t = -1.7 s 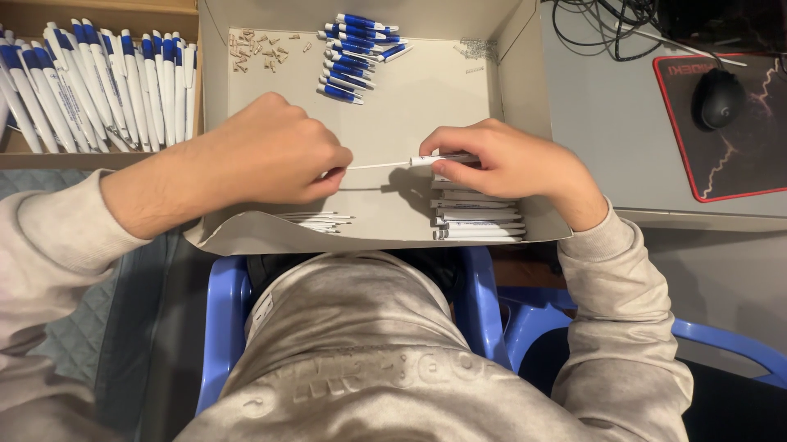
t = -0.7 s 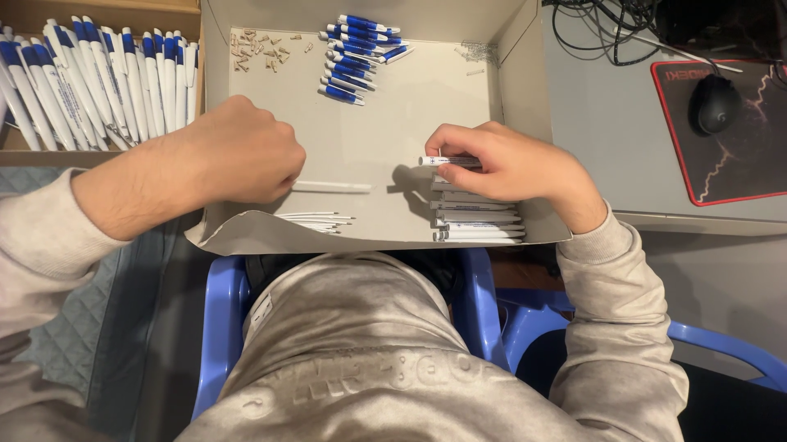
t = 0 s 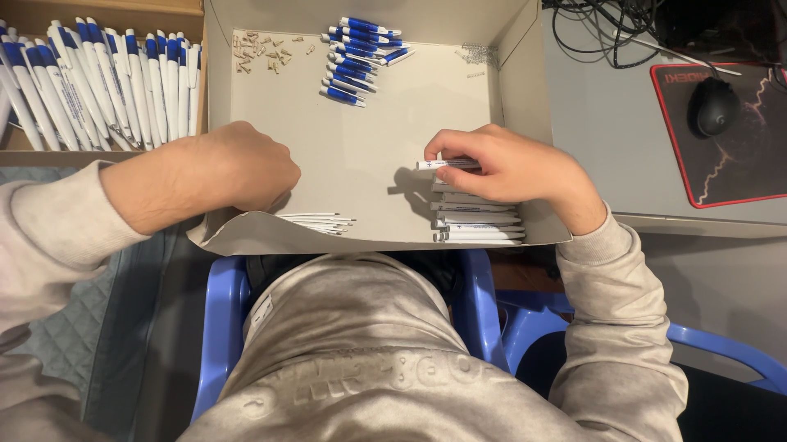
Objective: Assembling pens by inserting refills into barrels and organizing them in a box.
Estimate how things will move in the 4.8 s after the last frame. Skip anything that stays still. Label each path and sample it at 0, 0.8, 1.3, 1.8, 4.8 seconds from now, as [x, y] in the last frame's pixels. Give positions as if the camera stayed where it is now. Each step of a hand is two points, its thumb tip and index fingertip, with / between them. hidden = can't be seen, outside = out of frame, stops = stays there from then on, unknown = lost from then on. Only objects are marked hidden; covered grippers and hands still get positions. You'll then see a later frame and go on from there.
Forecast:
white pen barrel: [450, 165] [444, 158] [452, 161] [483, 157] [459, 164]
left hand: [257, 191]/[255, 195] [396, 167]/[398, 161] [407, 160]/[401, 161] [372, 110]/[376, 112] unknown
right hand: [446, 165]/[431, 167] [437, 160]/[420, 156] [448, 162]/[436, 159] [480, 164]/[472, 155] [489, 196]/[481, 200]

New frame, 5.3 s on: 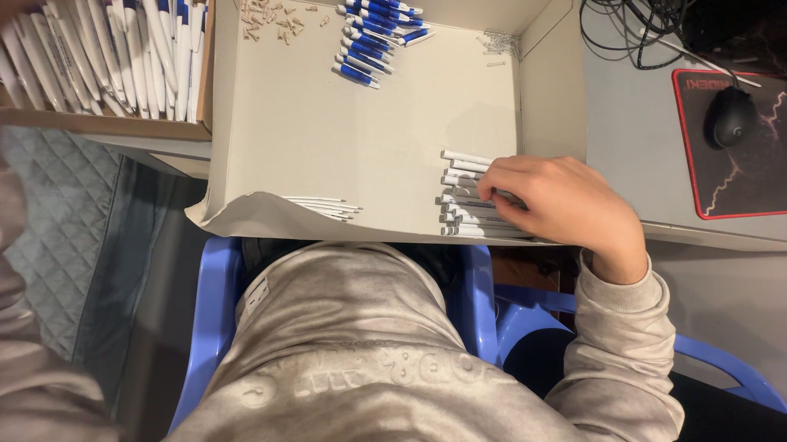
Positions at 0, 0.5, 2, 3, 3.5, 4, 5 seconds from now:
white pen barrel: hidden [351, 10] [438, 147] [437, 151] [437, 145] [438, 147] [437, 152]
right hand: [500, 196]/[494, 198] [490, 190]/[486, 177] [470, 155]/[462, 147] [475, 149]/[471, 169] [469, 154]/[470, 169] [475, 152]/[477, 177] [475, 153]/[480, 177]

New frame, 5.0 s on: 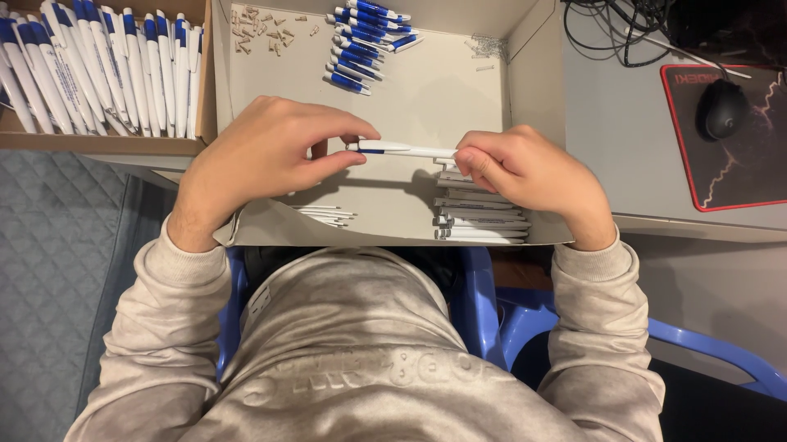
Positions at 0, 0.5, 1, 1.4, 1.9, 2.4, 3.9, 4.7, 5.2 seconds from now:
left hand: [360, 159]/[372, 142] [362, 155]/[373, 145] [361, 157]/[369, 144] [360, 152]/[365, 153] [361, 159]/[365, 136] [360, 149]/[359, 153] [360, 160]/[365, 142] [365, 166]/[372, 140] [361, 159]/[362, 149]
right hand: [465, 152]/[472, 176] [460, 155]/[464, 173] [460, 156]/[463, 172] [460, 157]/[459, 169] [463, 151]/[466, 175] [457, 160]/[460, 167] [460, 155]/[461, 171] [455, 160]/[461, 162] [455, 163]/[461, 163]

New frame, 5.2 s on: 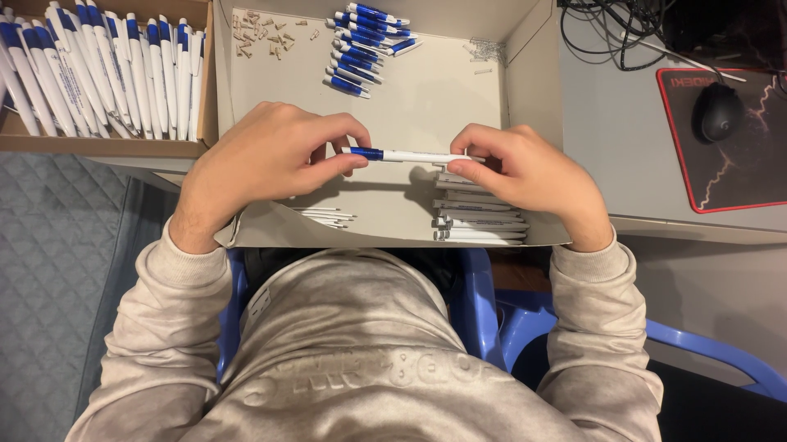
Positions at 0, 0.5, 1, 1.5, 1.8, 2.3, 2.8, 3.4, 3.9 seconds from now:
blue pen top with white clip: [364, 153] [364, 160] [365, 154] [364, 149] [364, 149] [365, 152] [367, 152] [368, 153] [366, 134]
left hand: [360, 162]/[362, 152] [363, 172]/[367, 147] [360, 161]/[361, 155] [358, 154]/[361, 149] [359, 154]/[361, 151] [359, 155]/[361, 152] [360, 155]/[362, 152] [359, 156]/[361, 153] [354, 141]/[357, 132]

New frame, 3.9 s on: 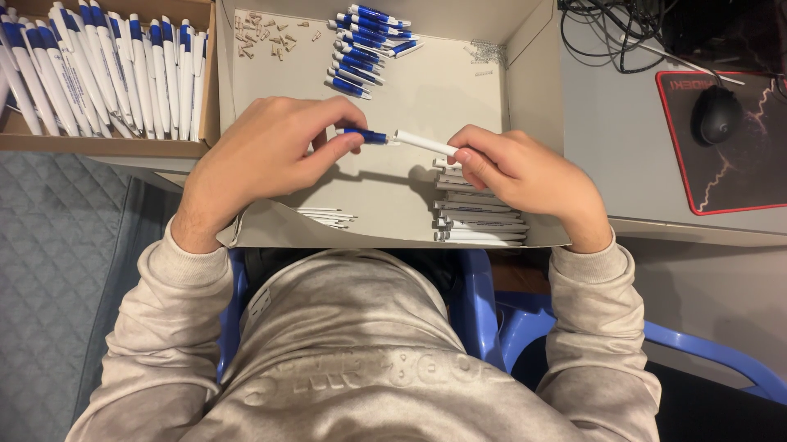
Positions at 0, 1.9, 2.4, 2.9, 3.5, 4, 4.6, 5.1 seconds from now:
white pen barrel: [434, 145] [438, 155] [436, 154] [440, 150] [435, 159] [438, 160] [457, 144] [459, 141]
thin white ink refill: hidden hidden hidden hidden hidden hidden [398, 135] [372, 131]
right hand: [460, 154]/[458, 168] [468, 153]/[462, 174] [466, 154]/[461, 175] [465, 159]/[465, 169] [462, 163]/[455, 166] [462, 164]/[447, 161] [483, 150]/[471, 149] [486, 150]/[476, 146]

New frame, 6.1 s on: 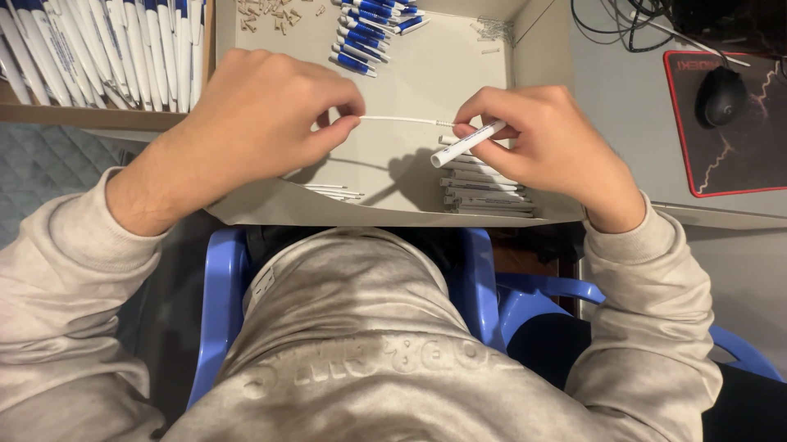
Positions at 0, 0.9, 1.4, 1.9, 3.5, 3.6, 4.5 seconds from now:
white pen barrel: [467, 144] hidden hidden [470, 62] hidden hidden hidden
thin white ink refill: [403, 119] [335, 176] [318, 186] [318, 186] hidden hidden hidden
left hand: [348, 112]/[343, 121] [279, 152]/[276, 167] [256, 153]/[267, 178] [268, 151]/[283, 175] [74, 87]/[74, 84] [71, 88]/[71, 85] unknown

